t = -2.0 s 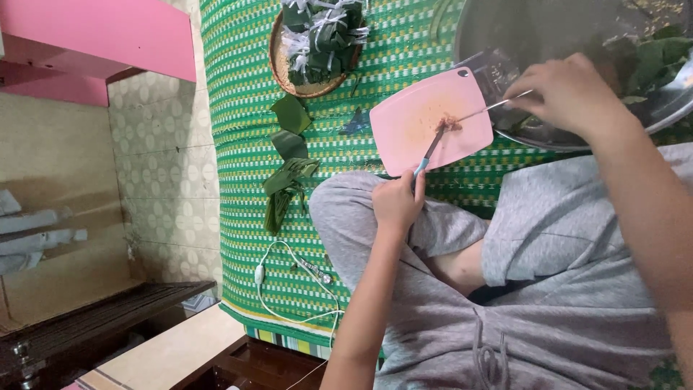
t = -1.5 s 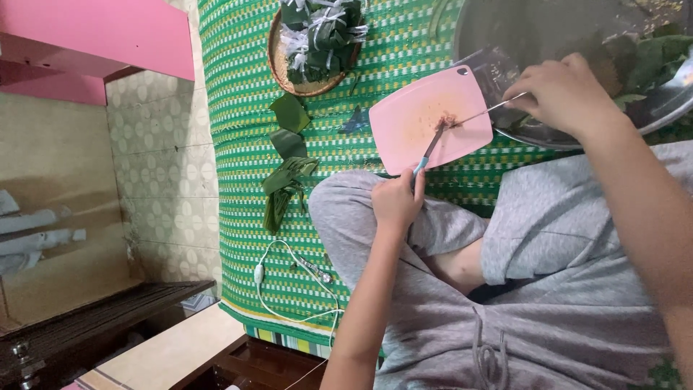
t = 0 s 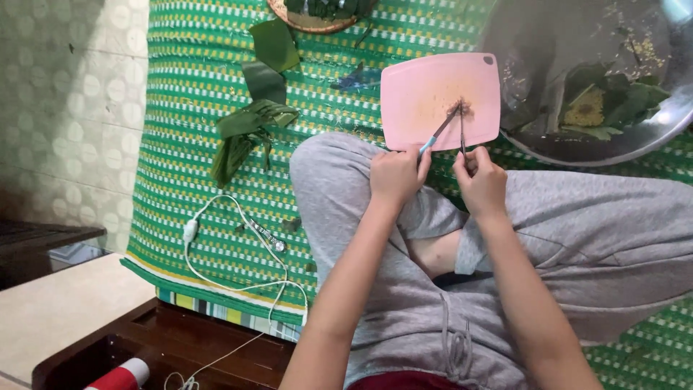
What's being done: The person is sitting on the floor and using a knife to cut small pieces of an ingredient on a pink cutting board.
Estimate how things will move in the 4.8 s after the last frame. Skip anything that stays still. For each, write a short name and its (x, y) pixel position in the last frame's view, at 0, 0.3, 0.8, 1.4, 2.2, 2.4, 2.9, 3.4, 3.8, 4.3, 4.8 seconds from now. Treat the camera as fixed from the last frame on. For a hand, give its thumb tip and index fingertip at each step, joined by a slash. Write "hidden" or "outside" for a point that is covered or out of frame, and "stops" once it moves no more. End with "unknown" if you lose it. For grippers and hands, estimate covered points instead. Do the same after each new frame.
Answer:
silver metal knife: (462, 144) (464, 142) (465, 146) (467, 147) (467, 148) (468, 141) (474, 140) (472, 144) (474, 144) stops
right hand: (462, 157)/(463, 161) (462, 153)/(465, 158) (463, 158)/(467, 160) (465, 158)/(469, 160) (467, 159)/(469, 163) (466, 153)/(471, 157) (472, 150)/(476, 154) (473, 155)/(475, 159) (474, 153)/(476, 159) (479, 150)/(482, 157) (482, 150)/(486, 157)

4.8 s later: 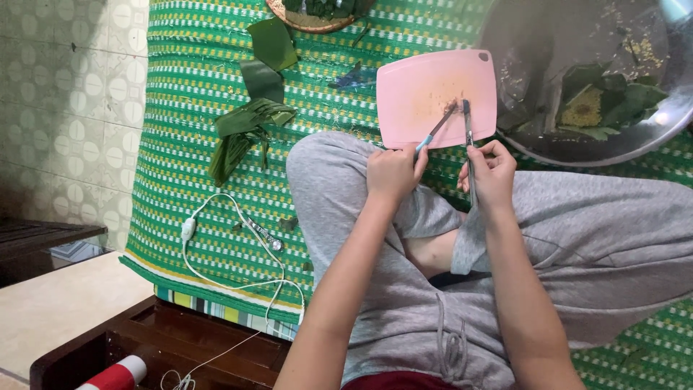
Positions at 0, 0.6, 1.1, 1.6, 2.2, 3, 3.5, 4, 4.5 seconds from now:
silver metal knife: (470, 146) (472, 143) (476, 143) (476, 143) (473, 144) (472, 142) (480, 134) (494, 112) (501, 123)
right hand: (474, 148)/(477, 154) (474, 140)/(480, 147) (480, 141)/(485, 148) (480, 140)/(485, 148) (477, 141)/(483, 148) (477, 140)/(479, 145) (488, 134)/(485, 143) (502, 129)/(495, 120) (509, 132)/(509, 130)

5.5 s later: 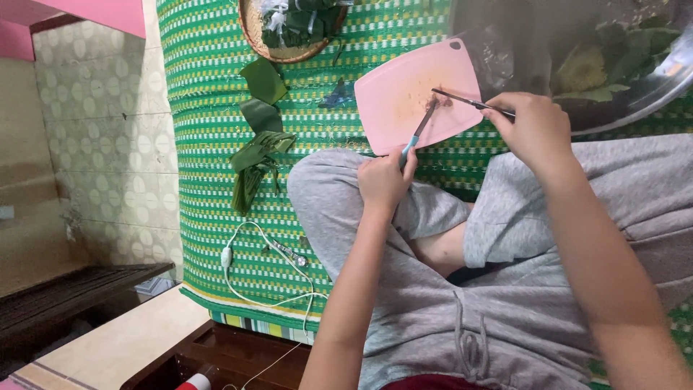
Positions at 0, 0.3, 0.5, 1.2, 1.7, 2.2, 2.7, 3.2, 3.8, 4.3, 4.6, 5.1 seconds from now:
silver metal knife: (481, 105) (480, 105) (477, 109) (477, 106) (477, 105) (478, 107) (473, 109) (461, 113) (451, 119) (446, 119) (445, 130) (440, 135)
left hand: (407, 150)/(398, 159) (407, 151)/(397, 160) (407, 151)/(397, 161) (407, 151)/(397, 162) (408, 152)/(398, 159) (404, 150)/(396, 162) (408, 150)/(401, 144) (408, 149)/(408, 137) stops
right hand: (490, 115)/(492, 110) (488, 115)/(491, 109) (486, 118)/(488, 111) (489, 118)/(489, 109) (487, 114)/(489, 108) (486, 116)/(488, 108) (483, 119)/(480, 113) (471, 126)/(472, 122) (456, 131)/(458, 124) (449, 131)/(452, 127) (448, 143)/(450, 137) (443, 148)/(446, 140)

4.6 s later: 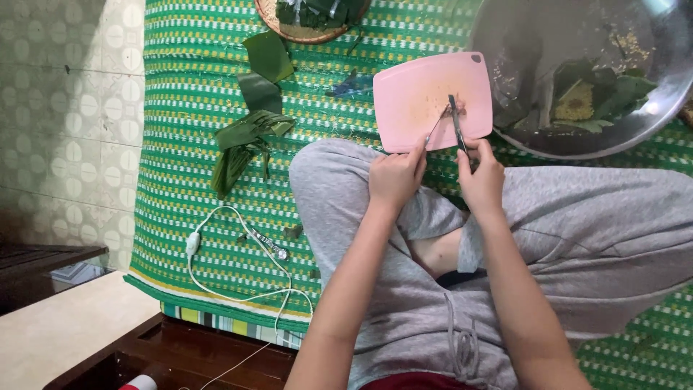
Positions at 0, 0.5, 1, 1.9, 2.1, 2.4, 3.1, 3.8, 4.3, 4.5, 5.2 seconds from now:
right hand: (461, 152)/(464, 146) (456, 156)/(460, 148) (472, 149)/(475, 141) (467, 145)/(468, 127) (464, 146)/(464, 132) (460, 159)/(461, 142) (452, 157)/(457, 141) (450, 145)/(454, 130) (445, 158)/(450, 147) stops

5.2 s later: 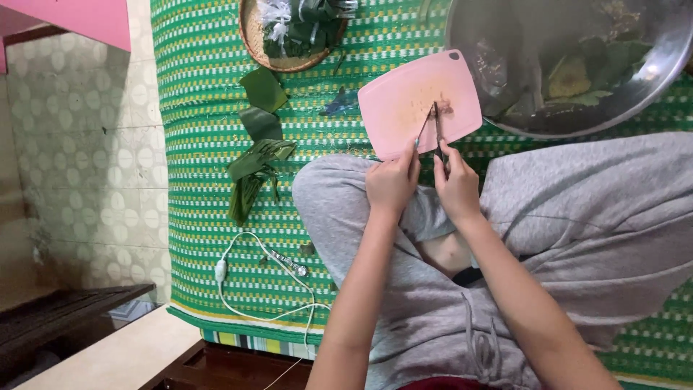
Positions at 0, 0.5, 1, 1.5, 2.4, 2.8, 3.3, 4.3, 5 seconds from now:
silver metal knife: (440, 143) (444, 139) (445, 134) (449, 137) (458, 134) (447, 129) (446, 129) (448, 125) (455, 139)
right hand: (438, 156)/(440, 145) (443, 152)/(446, 140) (445, 149)/(448, 138) (450, 157)/(451, 139) (456, 153)/(459, 127) (448, 151)/(451, 121) (446, 153)/(445, 125) (447, 149)/(447, 126) (459, 167)/(456, 141)

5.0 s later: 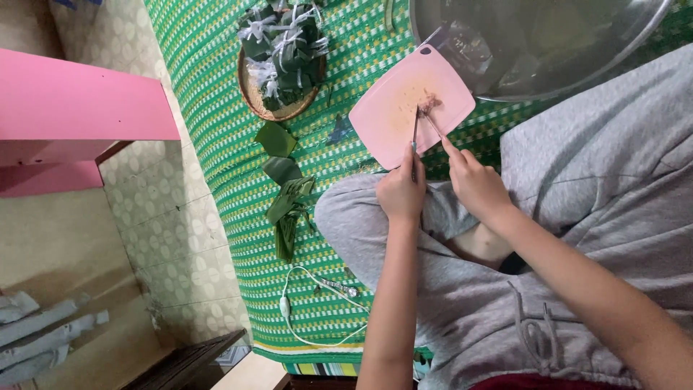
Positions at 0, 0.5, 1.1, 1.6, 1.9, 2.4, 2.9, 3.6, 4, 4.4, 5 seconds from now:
silver metal knife: (443, 138) (430, 129) (438, 132) (460, 122) (463, 123) (453, 129) (448, 133) (435, 136) (434, 135) (441, 130) (440, 137)
pink cutting board: (412, 107) (412, 107) (418, 111) (412, 109) (412, 109) (412, 109) (412, 109) (401, 108) stops
right hand: (455, 164)/(444, 140) (437, 147)/(431, 125) (444, 151)/(437, 133) (468, 137)/(458, 116) (473, 137)/(463, 115) (465, 145)/(452, 123) (459, 149)/(447, 129) (442, 155)/(435, 134) (441, 156)/(435, 138) (451, 149)/(441, 127) (449, 157)/(438, 131)

